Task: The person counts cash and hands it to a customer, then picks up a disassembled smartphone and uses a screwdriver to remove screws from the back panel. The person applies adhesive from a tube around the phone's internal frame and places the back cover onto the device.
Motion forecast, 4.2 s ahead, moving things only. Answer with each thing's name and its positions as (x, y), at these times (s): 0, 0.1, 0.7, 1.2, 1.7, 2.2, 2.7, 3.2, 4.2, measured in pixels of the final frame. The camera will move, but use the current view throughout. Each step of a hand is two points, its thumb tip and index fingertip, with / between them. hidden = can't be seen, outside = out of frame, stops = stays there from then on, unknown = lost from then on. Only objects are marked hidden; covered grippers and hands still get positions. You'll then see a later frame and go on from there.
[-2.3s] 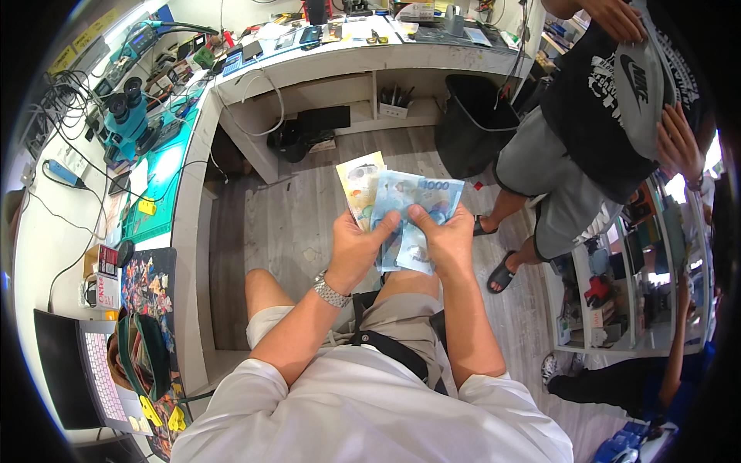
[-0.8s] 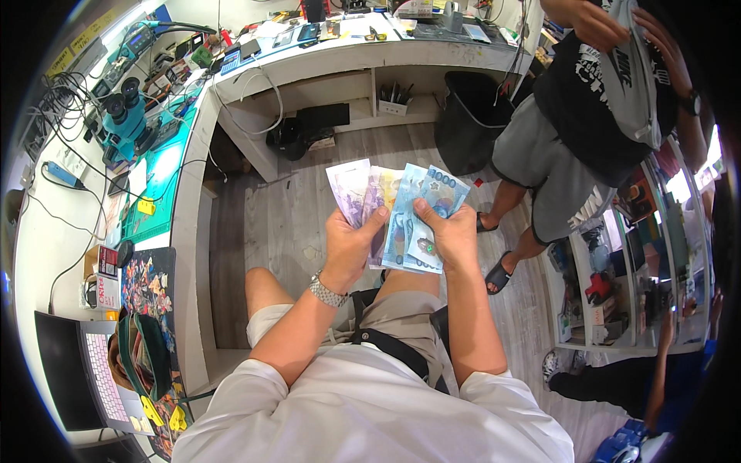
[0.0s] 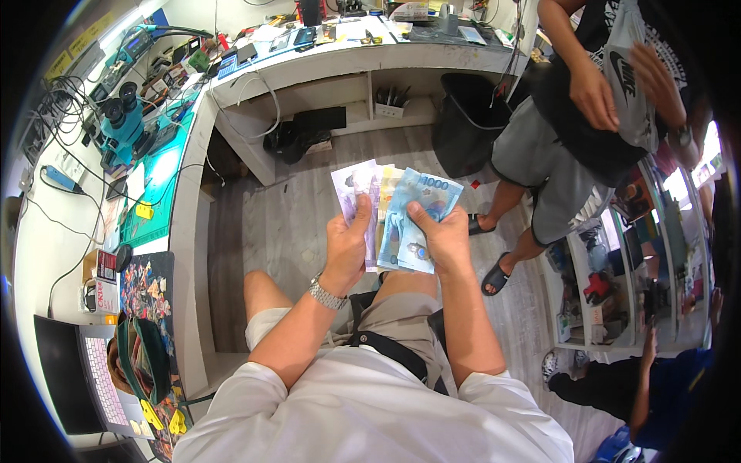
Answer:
bunch of banknotes: (397, 214) (400, 215) (436, 201) (561, 187) (576, 159) (604, 91) hidden hidden hidden
left hand: (363, 198)/(384, 200) (362, 195)/(388, 199) (370, 185)/(396, 180) (344, 192)/(358, 182) (345, 170)/(345, 166) (360, 123)/(362, 125) (381, 192)/(385, 191) (401, 229)/(413, 215) (370, 142)/(372, 142)
right hand: (409, 205)/(411, 198) (412, 202)/(412, 197) (432, 193)/(436, 183) (557, 185)/(564, 179) (573, 158)/(574, 160) (607, 195)/(599, 193) (617, 226)/(608, 205) (582, 119)/(570, 117) (661, 106)/(663, 135)

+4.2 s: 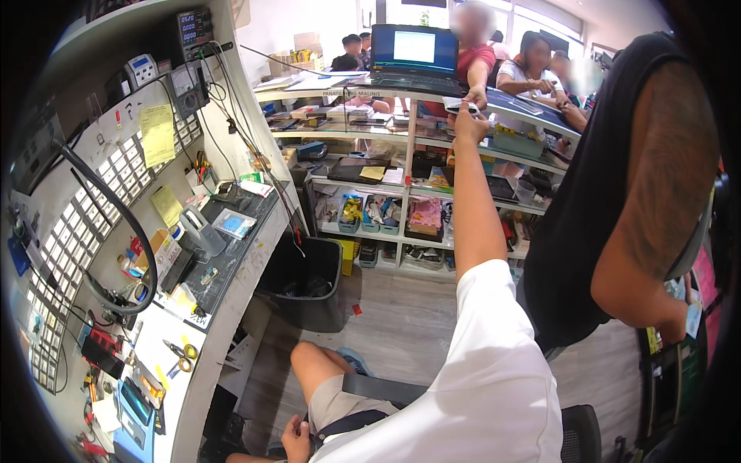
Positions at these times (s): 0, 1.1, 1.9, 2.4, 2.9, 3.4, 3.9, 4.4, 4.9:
clear plastic packet: (465, 110) (232, 273) (201, 289) (155, 334) stops
left hand: (307, 423)/(303, 418) (208, 451)/(204, 445) (193, 436)/(190, 430) (118, 458)/outside (134, 448)/outside (131, 444)/(128, 461) (123, 446)/(123, 451) outside/(119, 448) outside/(122, 454)
right hand: (464, 97)/(476, 116) (249, 280)/(257, 273) (211, 287)/(220, 269) (170, 362)/(164, 350) (150, 404)/(141, 395) (149, 440)/(142, 431) (144, 457)/(141, 450) (149, 462)/(148, 461) outside/(150, 462)

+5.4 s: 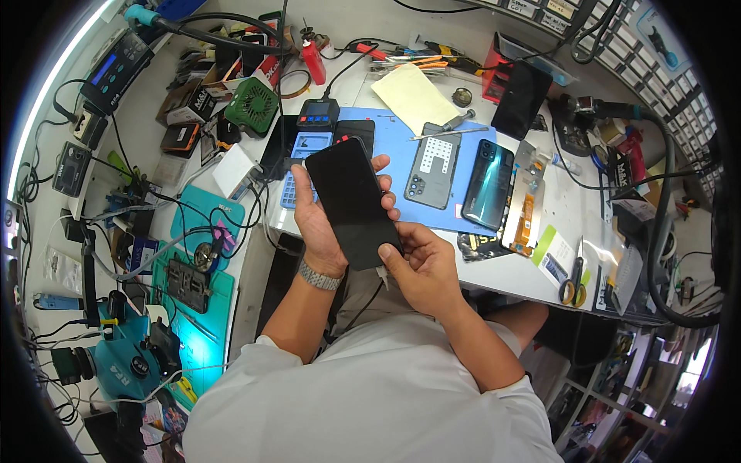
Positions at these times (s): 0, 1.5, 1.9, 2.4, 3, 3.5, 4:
left hand: (294, 166)/(382, 158) (299, 166)/(387, 163) (300, 166)/(384, 163) (304, 164)/(380, 166) (303, 164)/(379, 166) (303, 164)/(383, 165) (315, 206)/(364, 199)

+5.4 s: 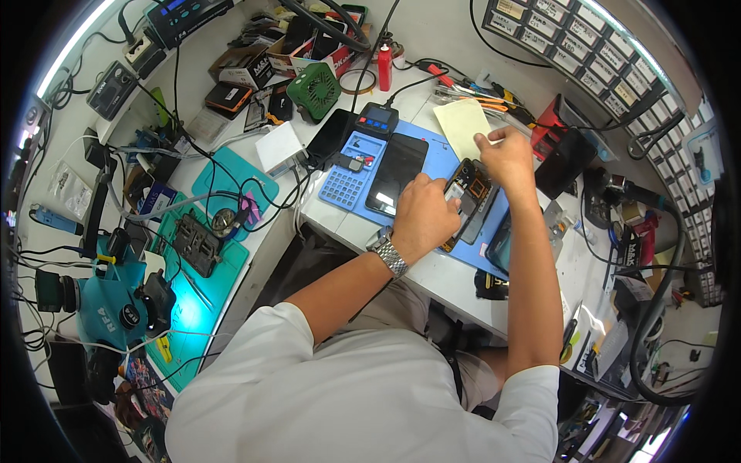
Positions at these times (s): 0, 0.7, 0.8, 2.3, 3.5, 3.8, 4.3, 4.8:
black smartphone: (396, 174) (396, 172) (396, 171) (324, 337) (293, 332) (287, 341) (286, 341) (275, 347)
black charging cable: hidden (215, 364) (215, 364) (227, 338) (224, 403) (233, 421) (233, 418) (231, 415)
left hand: (452, 203)/(444, 187) (444, 247)/(440, 222) (441, 252)/(436, 226) (258, 328)/(265, 325) (229, 388)/(226, 391) (233, 414)/(231, 412) (235, 404)/(232, 406) (241, 389)/(234, 398)
right hand: (478, 139)/(494, 141) (410, 151)/(416, 156) (407, 149)/(414, 153) (349, 321)/(388, 284) (309, 318)/(333, 287) (309, 321)/(313, 304) (305, 326)/(322, 297) (296, 333)/(325, 297)

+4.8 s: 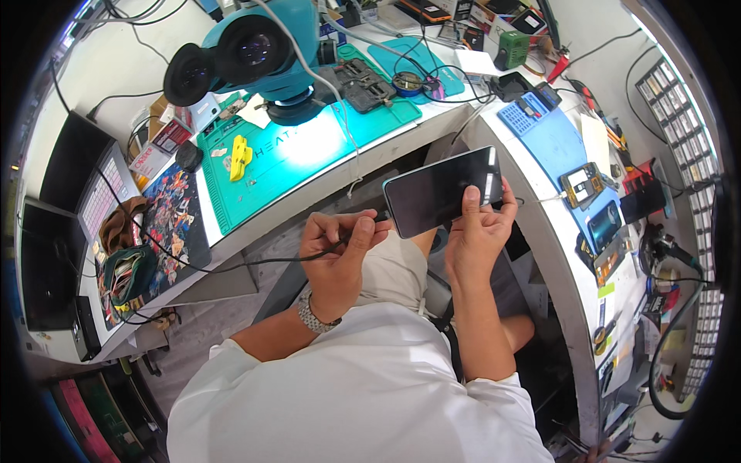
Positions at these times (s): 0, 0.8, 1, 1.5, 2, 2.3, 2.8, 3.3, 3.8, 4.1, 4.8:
smartphone with its back removed: (581, 184) (581, 184) (581, 184) (581, 184) (581, 184) (581, 184) (586, 183) (590, 186) (572, 172) (564, 172) (555, 177)
black smartphone: (443, 191) (274, 181) (244, 162) (250, 145) (249, 146) (246, 157) (246, 157) (246, 157) (246, 157) (246, 157) hidden
precision screwdriver: (612, 184) (612, 184) (612, 184) (612, 184) (612, 184) (612, 184) (612, 184) hidden hidden hidden (622, 197)
white charging cable: (550, 198) (550, 198) (550, 198) (550, 198) (550, 198) (550, 198) hidden hidden hidden hidden (528, 214)
left hand: (363, 223)/(338, 235) (236, 198)/(252, 194) (234, 187)/(231, 192) (243, 174)/(229, 169) (239, 178)/(232, 172) (388, 204)/(374, 180) (582, 192)/(569, 163) (574, 201)/(569, 172) (586, 174)/(563, 171) (568, 161)/(557, 171) (555, 171)/(552, 171)
right hand: (471, 188)/(496, 177) (325, 204)/(354, 183) (332, 203)/(356, 182) (372, 197)/(391, 183) (427, 207)/(443, 196) (512, 230)/(523, 224) (581, 232)/(585, 232) (605, 174)/(609, 176) (614, 183)/(614, 184) (622, 184)/(626, 185) (611, 193)/(628, 197)

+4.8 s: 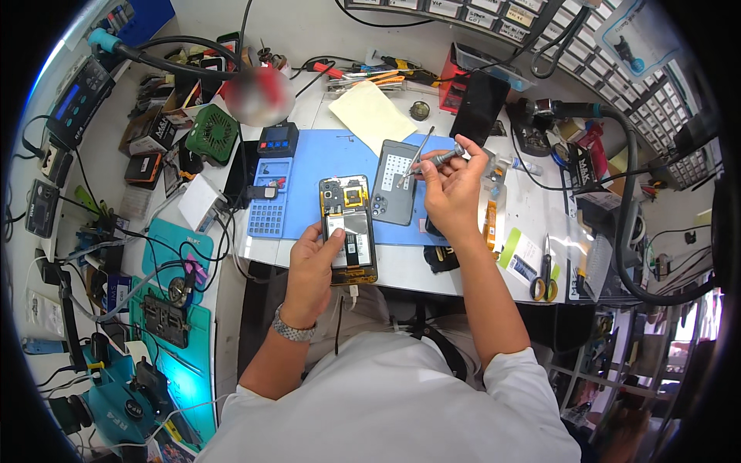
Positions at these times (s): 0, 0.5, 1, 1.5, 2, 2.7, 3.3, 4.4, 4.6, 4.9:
smartphone with its back removed: (348, 229) (343, 235) (345, 238) (351, 245) (350, 248) (336, 249) (363, 241) stops
precision screwdriver: (441, 159) (400, 143) (404, 141) (384, 186) (412, 186) (426, 207) (419, 189) (393, 184) (393, 184) (388, 190)
white charging cable: (353, 296) (354, 298) (353, 302) (351, 310) (348, 312) (354, 308) (360, 305) stops
left hand: (340, 231)/(342, 222) (340, 238)/(337, 224) (343, 242)/(341, 228) (350, 249)/(348, 234) (340, 241)/(344, 233) (314, 228)/(324, 243) (356, 225)/(359, 218) (361, 230)/(360, 216) stops
right hand: (426, 163)/(452, 140) (387, 151)/(409, 126) (387, 149)/(416, 124) (362, 199)/(398, 166) (391, 192)/(435, 166) (409, 211)/(459, 184) (398, 192)/(439, 169) (375, 191)/(409, 165) (373, 193)/(407, 166) (372, 199)/(405, 170)

